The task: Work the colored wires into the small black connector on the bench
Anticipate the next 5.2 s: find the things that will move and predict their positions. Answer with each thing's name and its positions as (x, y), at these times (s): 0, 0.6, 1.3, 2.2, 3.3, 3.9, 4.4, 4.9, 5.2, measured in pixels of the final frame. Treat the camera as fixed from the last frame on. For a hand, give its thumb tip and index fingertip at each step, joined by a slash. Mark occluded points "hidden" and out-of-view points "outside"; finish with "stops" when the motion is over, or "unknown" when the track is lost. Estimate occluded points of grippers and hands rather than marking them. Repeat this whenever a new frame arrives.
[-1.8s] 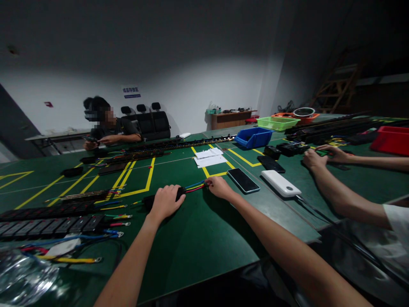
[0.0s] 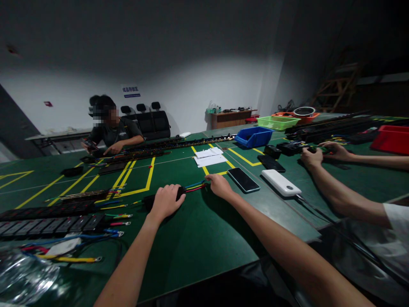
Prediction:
right hand: (213, 182)/(205, 178) (214, 182)/(205, 180) (214, 182)/(205, 180) (209, 185)/(206, 186) stops

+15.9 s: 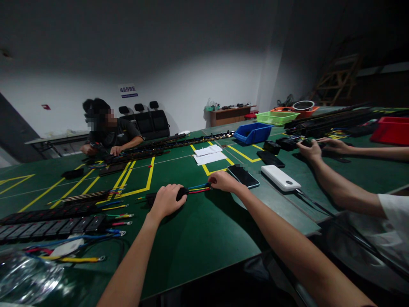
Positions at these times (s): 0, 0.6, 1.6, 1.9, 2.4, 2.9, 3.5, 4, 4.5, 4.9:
right hand: (213, 185)/(209, 184) (213, 187)/(208, 184) (210, 186)/(208, 187) (210, 186)/(208, 187) (208, 183)/(205, 183) (208, 184)/(204, 183) (208, 185)/(205, 185) (208, 184)/(205, 185) (208, 184)/(203, 181) (207, 183)/(201, 177)

